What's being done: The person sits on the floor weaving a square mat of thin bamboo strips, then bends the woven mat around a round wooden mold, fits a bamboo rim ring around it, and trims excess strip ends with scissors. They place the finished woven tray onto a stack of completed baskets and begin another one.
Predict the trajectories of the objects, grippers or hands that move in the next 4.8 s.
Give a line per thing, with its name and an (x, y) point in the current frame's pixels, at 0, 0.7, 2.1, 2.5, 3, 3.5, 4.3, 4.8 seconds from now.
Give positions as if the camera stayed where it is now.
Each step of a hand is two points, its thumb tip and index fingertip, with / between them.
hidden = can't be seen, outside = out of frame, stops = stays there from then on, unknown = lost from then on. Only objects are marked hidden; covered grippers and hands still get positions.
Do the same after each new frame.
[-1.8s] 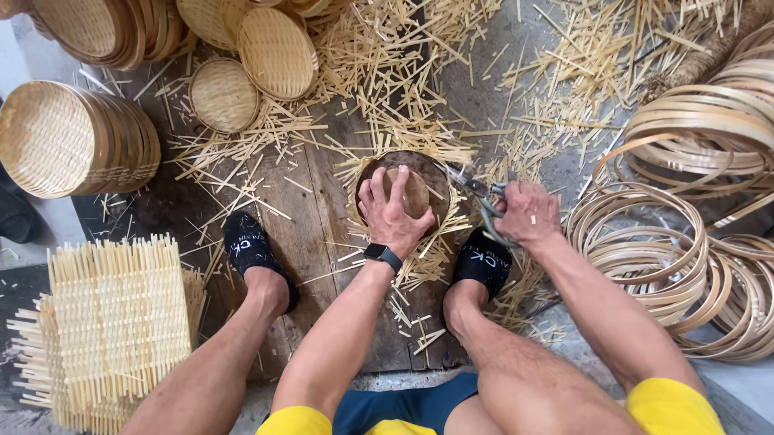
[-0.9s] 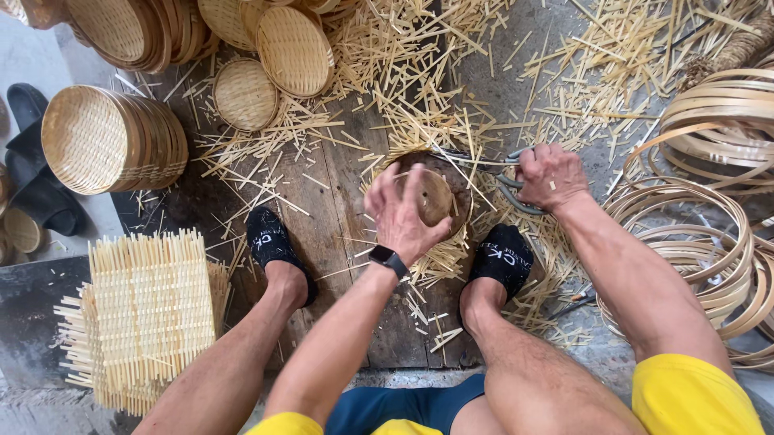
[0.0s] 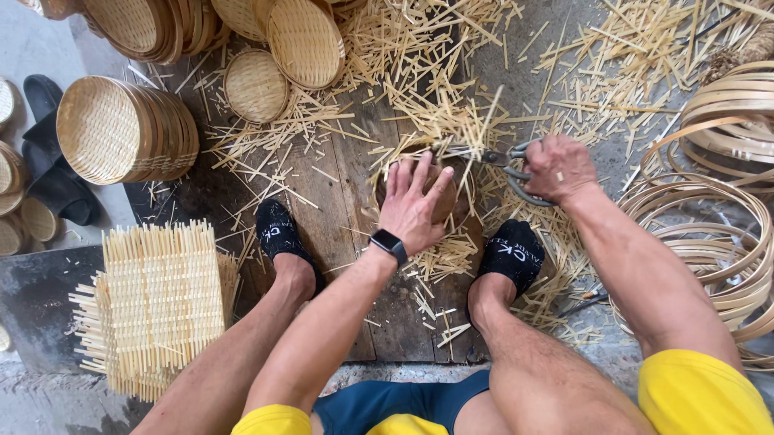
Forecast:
large metal scissors: (499, 162) (500, 158) (491, 151) (499, 152) (499, 154) (486, 158) (580, 120) (580, 120)
round wooden mold: (422, 188) (422, 187) (425, 185) (422, 187) (425, 186) (429, 191) (435, 203) (437, 200)
round woven bamboo tray: (422, 191) (422, 189) (425, 185) (422, 187) (425, 186) (429, 191) (437, 200) (440, 199)
left hand: (442, 228)/(445, 161) (457, 204)/(422, 155) (453, 210)/(429, 157) (437, 224)/(440, 166) (446, 217)/(431, 160) (431, 234)/(452, 178) (444, 153)/(437, 147) (398, 126)/(399, 134)
right hand: (535, 163)/(544, 161) (518, 170)/(541, 148) (503, 170)/(532, 145) (527, 160)/(535, 141) (519, 160)/(534, 142) (525, 149)/(527, 140) (477, 194)/(482, 184) (480, 198)/(490, 191)

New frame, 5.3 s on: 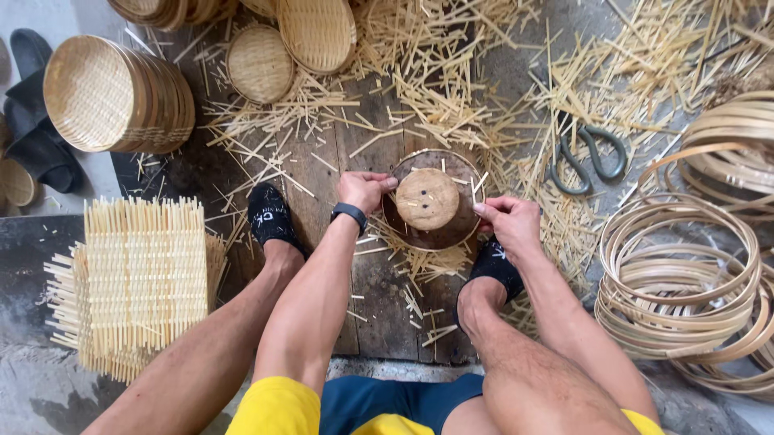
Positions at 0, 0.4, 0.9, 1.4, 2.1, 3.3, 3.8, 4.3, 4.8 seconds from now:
round wooden mold: (432, 199) (434, 194) (425, 197) (451, 182) (483, 198) (491, 213) (489, 205) (450, 142) (435, 154)
round woven bamboo tray: (433, 199) (434, 195) (423, 201) (438, 177) (417, 172) (53, 61) (69, 64) (71, 71) (71, 71)
square woven bamboo mat: (146, 273) (146, 273) (146, 273) (146, 273) (146, 273) (146, 273) (146, 273) (139, 251) (55, 212)
left hand: (392, 180)/(383, 178) (405, 219)/(405, 213) (394, 203)/(395, 189) (411, 189)/(402, 166) (377, 141)/(394, 162) (122, 97)/(131, 95) (140, 97)/(138, 80) (234, 234)/(146, 201) (50, 204)/(52, 206)
right hand: (477, 204)/(480, 202) (472, 221)/(474, 222) (461, 218)/(486, 188) (433, 210)/(478, 167) (514, 200)/(488, 188) (508, 221)/(514, 182) (508, 208)/(509, 178) (477, 145)/(467, 137) (482, 180)/(475, 169)

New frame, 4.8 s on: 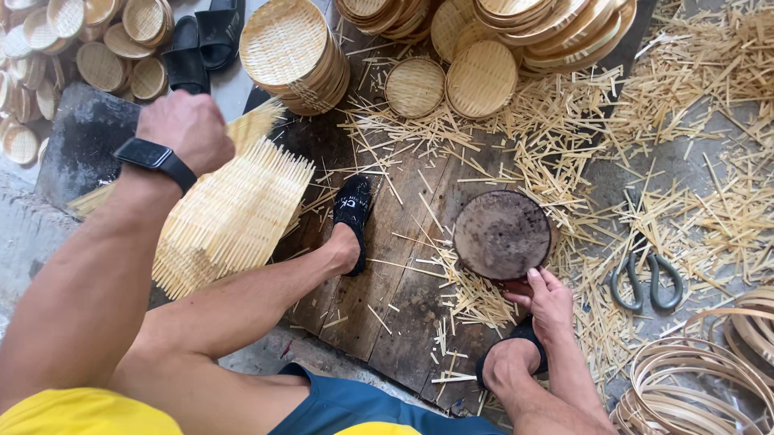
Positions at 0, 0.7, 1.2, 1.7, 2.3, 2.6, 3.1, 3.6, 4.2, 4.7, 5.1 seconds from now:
square woven bamboo mat: (224, 139) (508, 250) (508, 251) (501, 248) (512, 259) stops
bamboo rim ring: hidden hidden hidden hidden hidden hidden outside outside outside (618, 344) (582, 412)
bunch of bamboo rings: (695, 389) (695, 389) (695, 389) (695, 389) outside outside outside (657, 316) stops
left hand: (217, 131)/(213, 132) (451, 236)/(428, 195) (467, 263)/(488, 231) (462, 287)/(497, 267) (485, 278)/(499, 251) (482, 274)/(492, 247) (472, 269)/(480, 244) (469, 270)/(475, 246) (570, 277)/(577, 257) (597, 271)/(613, 280) (563, 219)/(541, 294)
right hand: (535, 274)/(530, 262) (541, 268)/(544, 259) (544, 271)/(549, 263) (575, 303)/(597, 294) outside outside outside outside outside (645, 375)/(657, 353) (567, 311)/(575, 298)

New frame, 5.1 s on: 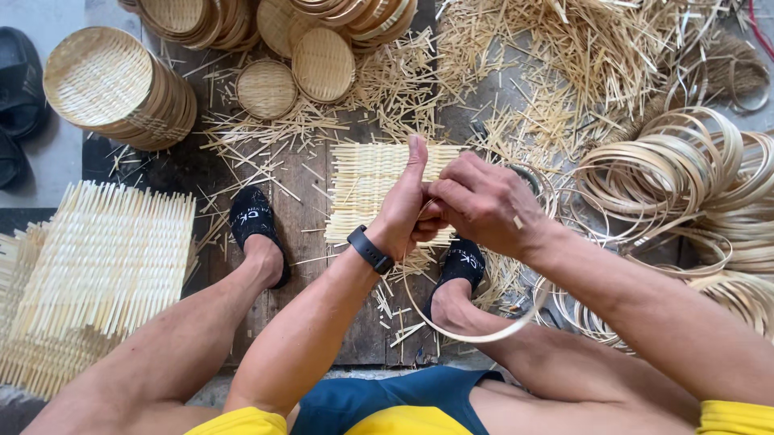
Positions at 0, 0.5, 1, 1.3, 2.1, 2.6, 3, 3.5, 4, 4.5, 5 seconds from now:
square woven bamboo mat: (381, 193) (381, 193) (381, 193) (381, 193) (381, 193) (381, 193) (381, 193) (381, 193) (381, 193) (381, 193) (404, 190)
bamboo rim ring: (474, 272) (432, 190) (420, 222) (426, 218) (400, 180) (393, 182) (394, 201) (389, 200) (394, 201) (393, 204) (402, 202)
left hand: (408, 138)/(418, 204) (349, 130)/(386, 142) (380, 146)/(393, 173) (381, 154)/(385, 186) (341, 121)/(337, 147) (349, 163)/(345, 163) (350, 192)/(349, 188) (345, 190)/(342, 187) (351, 192)/(346, 189) (350, 195)/(346, 191) (395, 167)/(396, 162)
right hand: (435, 203)/(435, 189) (485, 129)/(466, 138) (465, 146)/(462, 178) (470, 141)/(467, 172) (461, 137)/(443, 176) (442, 174)/(441, 164) (436, 194)/(439, 185) (431, 192)/(433, 188) (433, 192)/(438, 187) (430, 197)/(436, 190) (369, 255)/(371, 204)

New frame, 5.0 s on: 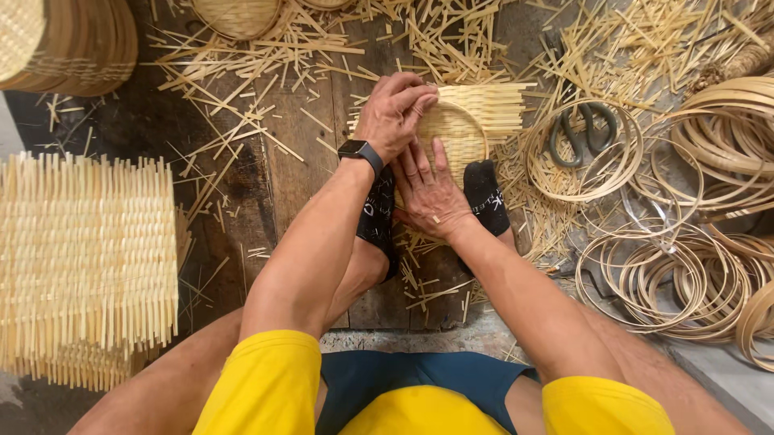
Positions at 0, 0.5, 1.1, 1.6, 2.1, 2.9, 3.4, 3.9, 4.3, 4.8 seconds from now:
large metal scissors: (576, 116) (576, 116) (576, 116) (576, 116) (576, 116) (564, 174) (529, 160) (525, 148) (507, 143) (510, 144)
round wooden mold: hidden hidden hidden (425, 137) (424, 149) (434, 151) (444, 154) (435, 152) (432, 153) (430, 157)
square woven bamboo mat: (445, 145) (432, 154) (429, 154) (434, 134) (440, 150) (446, 154) (454, 157) (441, 160) (438, 160) (435, 160)
bunch of bamboo rings: (584, 150) (584, 150) (584, 150) (584, 150) (737, 233) (667, 214) stops
left hand: (430, 102)/(432, 93) (428, 101)/(426, 95) (434, 97)/(428, 97) (412, 195)/(420, 184) (455, 169)/(421, 111) (460, 179)/(427, 116) (457, 186)/(456, 118) (429, 193)/(454, 126) (433, 192)/(448, 112) (430, 192)/(453, 124)
right hand: (394, 213)/(397, 153) (442, 115)/(444, 91) (517, 57)/(501, 63) (538, 206)/(558, 178) (639, 246)/(671, 235) (538, 198)/(537, 187) (538, 165)/(554, 161) (540, 145)/(549, 145) (528, 142)/(537, 144) (523, 145)/(538, 142)

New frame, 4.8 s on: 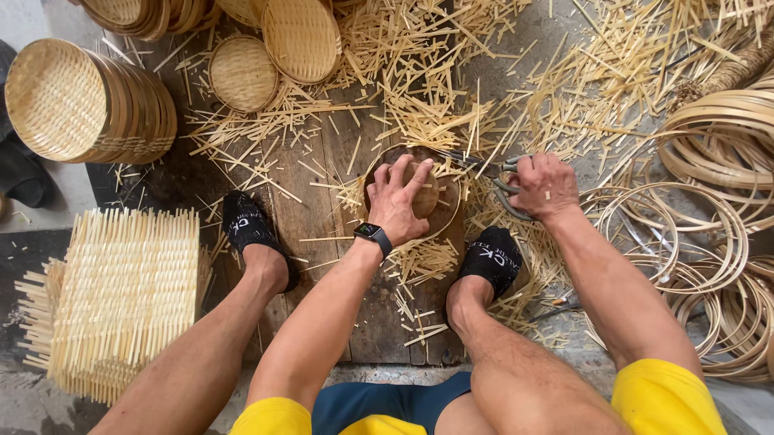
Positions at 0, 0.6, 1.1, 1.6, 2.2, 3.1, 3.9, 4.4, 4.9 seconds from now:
large metal scissors: (496, 176) (476, 160) (486, 169) (485, 170) (484, 164) (485, 176) (480, 173) (482, 168) (544, 142)
left hand: (419, 226)/(431, 163) (439, 218)/(433, 151) (436, 221)/(428, 159) (426, 227)/(436, 169) (421, 227)/(436, 170) (437, 230)/(421, 163) (417, 242)/(440, 185) (396, 241)/(440, 203) (412, 158)/(395, 142)
right hand: (514, 177)/(528, 173) (498, 177)/(519, 160) (506, 165)/(517, 167) (506, 167)/(519, 167) (499, 178)/(515, 169) (504, 179)/(521, 175) (507, 177)/(519, 168) (505, 169)/(518, 168) (507, 187)/(528, 167)

